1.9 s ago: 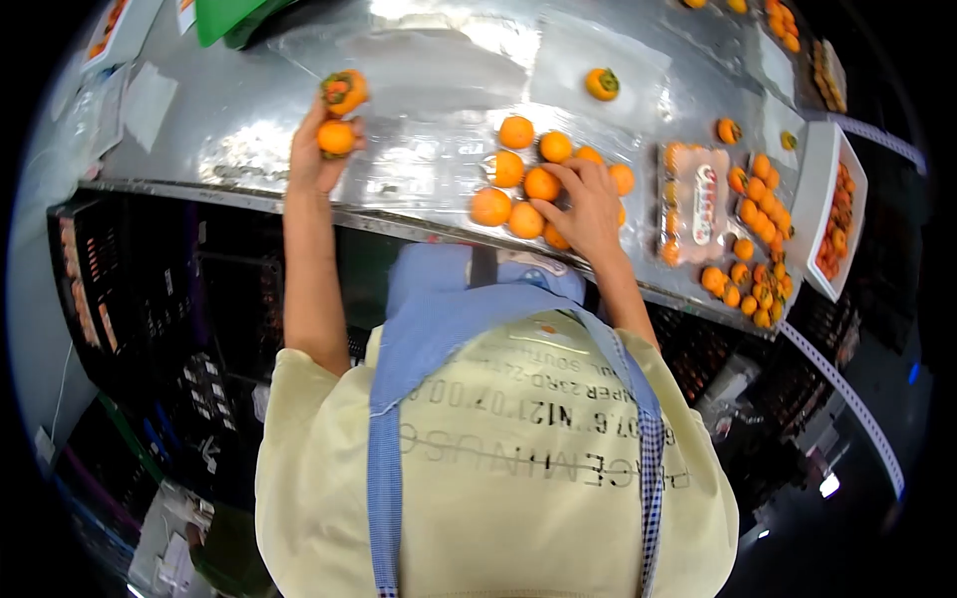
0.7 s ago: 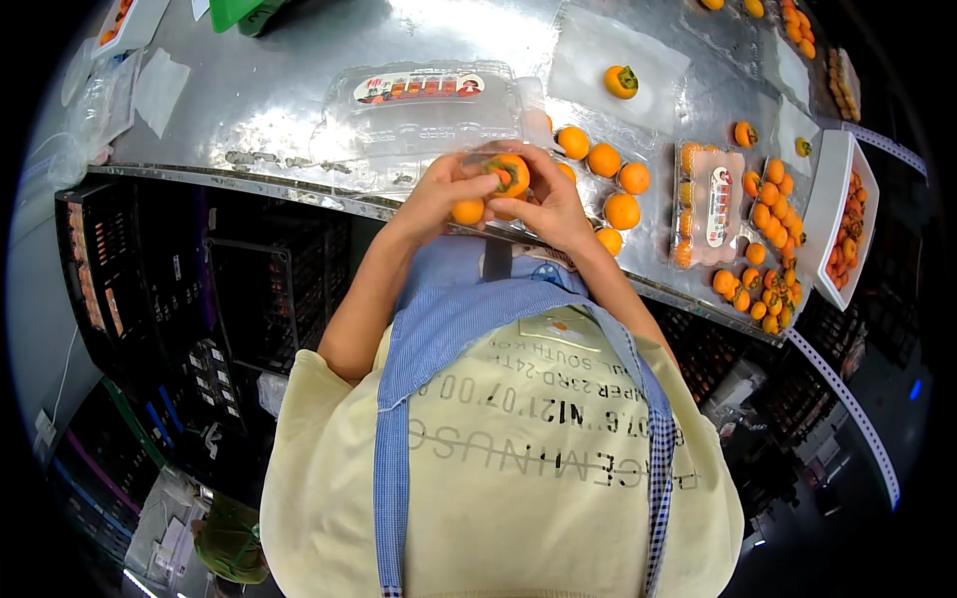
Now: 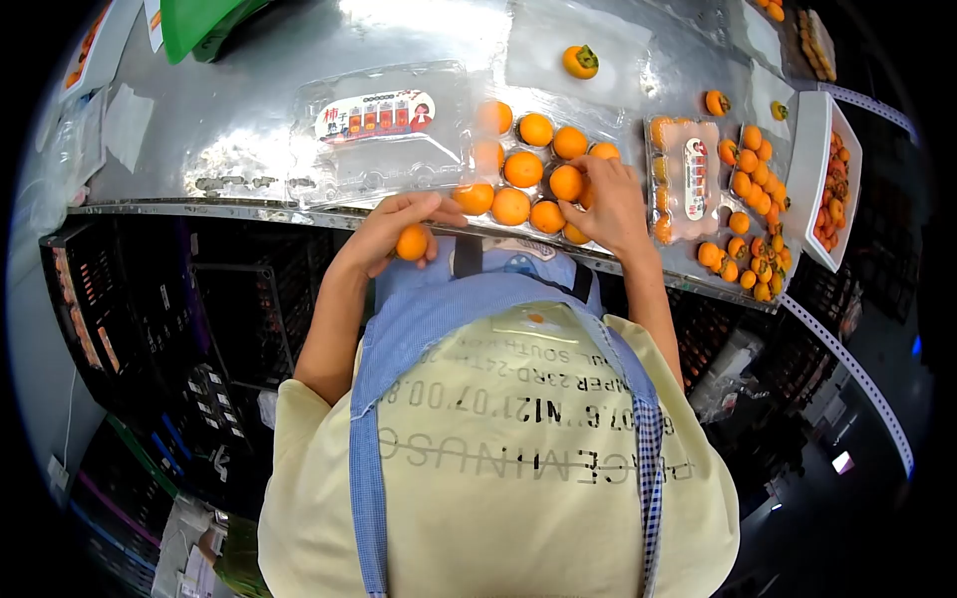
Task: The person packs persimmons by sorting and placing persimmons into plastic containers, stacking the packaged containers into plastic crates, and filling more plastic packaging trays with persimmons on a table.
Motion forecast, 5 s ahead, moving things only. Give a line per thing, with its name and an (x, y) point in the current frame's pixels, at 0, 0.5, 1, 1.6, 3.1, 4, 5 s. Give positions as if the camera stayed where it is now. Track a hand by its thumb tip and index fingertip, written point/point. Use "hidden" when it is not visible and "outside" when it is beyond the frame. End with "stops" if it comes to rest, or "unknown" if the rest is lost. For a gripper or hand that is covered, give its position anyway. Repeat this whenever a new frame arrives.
small orange persimmon: (411, 242) (294, 227) (287, 210) (382, 218) (641, 225) stops
clear plastic clamshell container: (392, 135) (392, 135) (394, 140) (570, 160) (749, 330) (739, 307) (727, 325)
white foam sheet: (404, 132) (404, 132) (398, 144) (565, 165) (754, 317) (747, 302) (771, 305)
left hand: (433, 191)/(453, 208) (295, 180)/(299, 177) (304, 168)/(314, 168) (416, 198)/(415, 155) (696, 342)/(734, 292) (714, 207)/(704, 205) (750, 239)/(721, 246)
right hand: (570, 199)/(580, 164) (525, 184)/(534, 152) (464, 165)/(483, 127) (626, 188)/(640, 148) (767, 325)/(753, 296) (740, 324)/(748, 312) (789, 272)/(788, 252)

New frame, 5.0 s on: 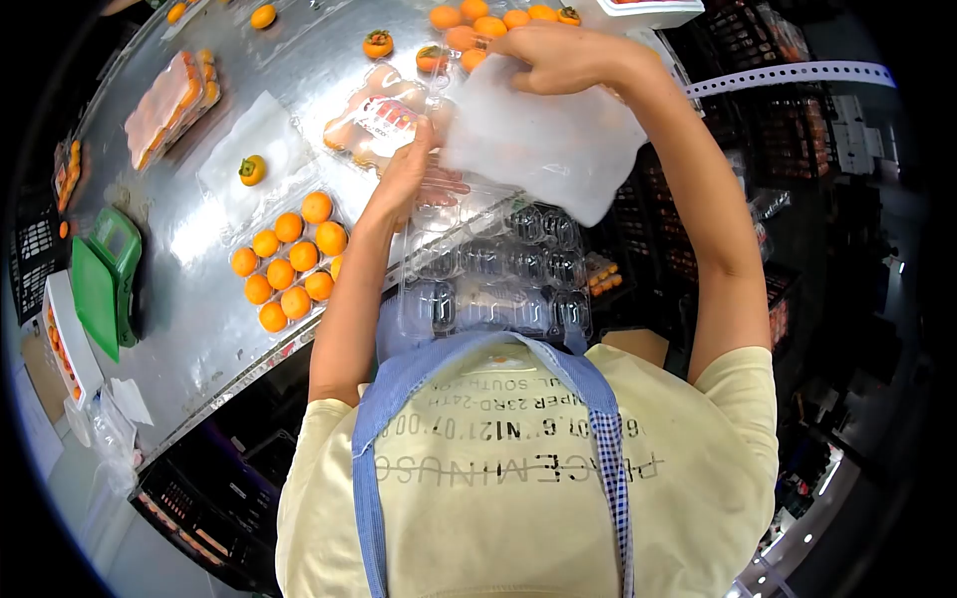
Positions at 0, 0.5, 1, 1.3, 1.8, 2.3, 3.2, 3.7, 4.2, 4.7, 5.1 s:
clear plastic clamshell container: (493, 224) (517, 198) (493, 114) (534, 83) (511, 60) (504, 69) (471, 36) (470, 34) (495, 69) (519, 70) (513, 67)
white foam sheet: (538, 138) (522, 110) (461, 30) (493, 21) (463, 7) (454, 20) outside outside (442, 14) (480, 25) (474, 26)
yellow-orange persimmon: hidden hidden (650, 90) (660, 86) (603, 59) (594, 72) (557, 58) (556, 53) (585, 87) (590, 95) (595, 100)
yellow-orange persimmon: (629, 92) (629, 92) (629, 92) (629, 92) (629, 92) (629, 92) (629, 92) (629, 92) (629, 91) (604, 107) (571, 119)
left hand: (434, 120)/(458, 149) (473, 119)/(468, 136) (433, 53)/(420, 68) (479, 47)/(468, 60) (449, 36)/(444, 45) (439, 46)/(430, 54) (408, 32)/(402, 47) (401, 20)/(397, 33) (437, 45)/(425, 60) (467, 52)/(458, 63) (459, 48)/(449, 57)
right hand: (521, 79)/(499, 66) (502, 39)/(473, 31) (655, 94)/(661, 73) (662, 83)/(666, 70) (631, 42)/(603, 35) (602, 82)/(600, 55) (594, 71)/(579, 70) (611, 79)/(603, 73) (629, 100)/(632, 73) (612, 122)/(608, 85) (626, 117)/(630, 94)

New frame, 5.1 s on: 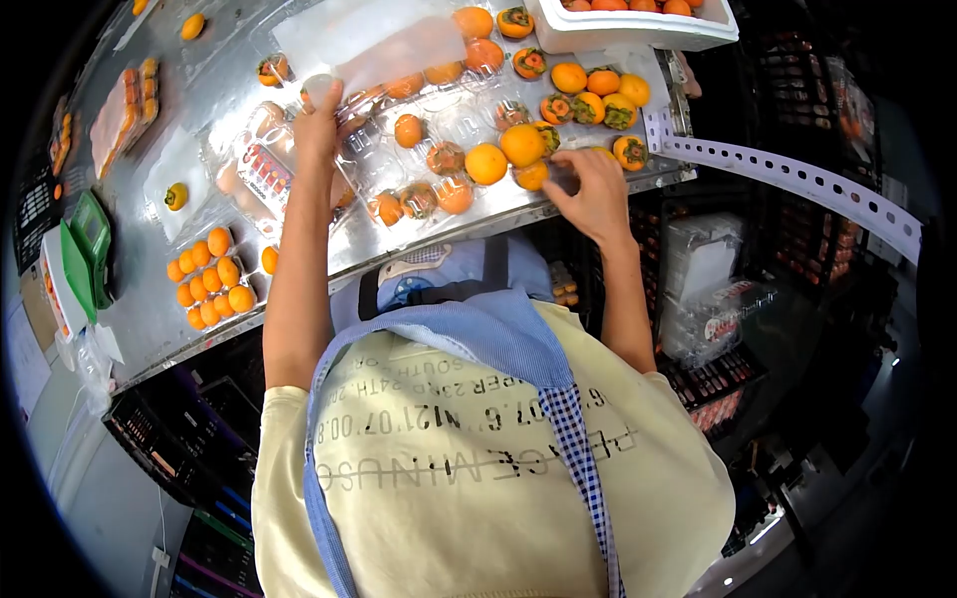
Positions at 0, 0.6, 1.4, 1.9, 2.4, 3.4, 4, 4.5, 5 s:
yellow-orange persimmon: (522, 144) (523, 123) (519, 139) (519, 138) (519, 146) stops
yellow-orange persimmon: (531, 173) (519, 176) (446, 181) stops
yellow-orange persimmon: (547, 139) (547, 139) (568, 135) (580, 132) (493, 110) stops
right hand: (538, 185)/(555, 152) (518, 191)/(536, 160) (518, 158)/(522, 123) (563, 145)/(581, 116) (486, 92)/(502, 83) (501, 119)/(488, 87) (516, 116)/(510, 95) (565, 105)/(564, 78) (550, 112)/(565, 74)

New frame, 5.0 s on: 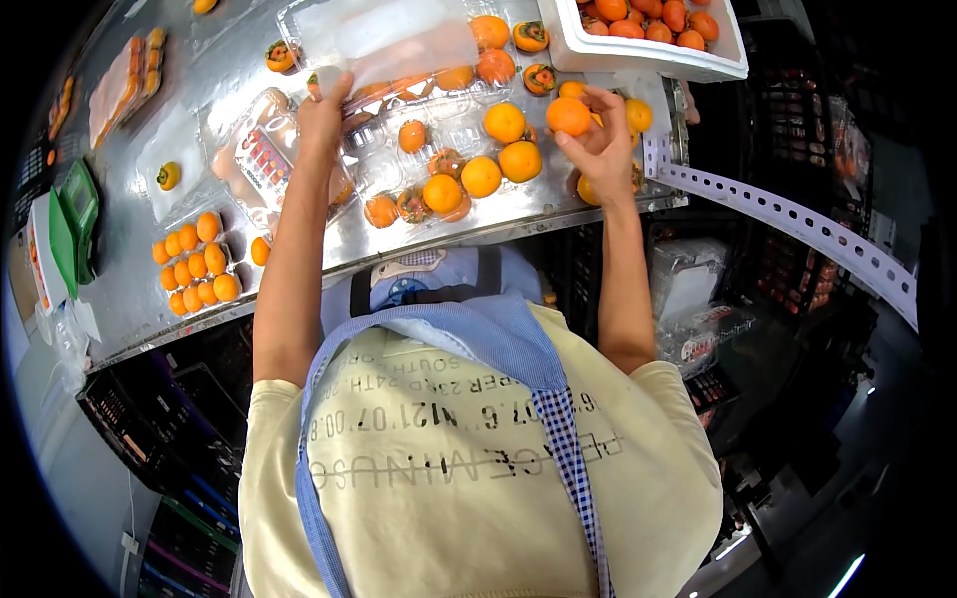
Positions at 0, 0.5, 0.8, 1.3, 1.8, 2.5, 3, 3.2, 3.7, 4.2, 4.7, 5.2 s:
red-orange persimmon: (568, 115) (557, 151) stops
yellow-orange persimmon: (589, 188) (594, 186) (597, 178) (492, 103) (497, 81) (490, 80) (491, 82) (489, 81) (487, 81) (484, 82) (489, 82) hidden
yellow persimmon with green calyx: (621, 135) (621, 135) (621, 135) (621, 135) (621, 135) (621, 135) (619, 137) (638, 139) (460, 87) (446, 97) (449, 96) (383, 115)
right hand: (559, 133)/(579, 97) (595, 183)/(614, 153) (585, 192)/(608, 158) (485, 132)/(504, 79) (483, 99)/(505, 58) (488, 100)/(503, 62) (612, 154)/(632, 121) (620, 138)/(652, 121) (453, 108)/(469, 65) (481, 103)/(485, 62) (484, 95)/(497, 56) (389, 134)/(388, 86)

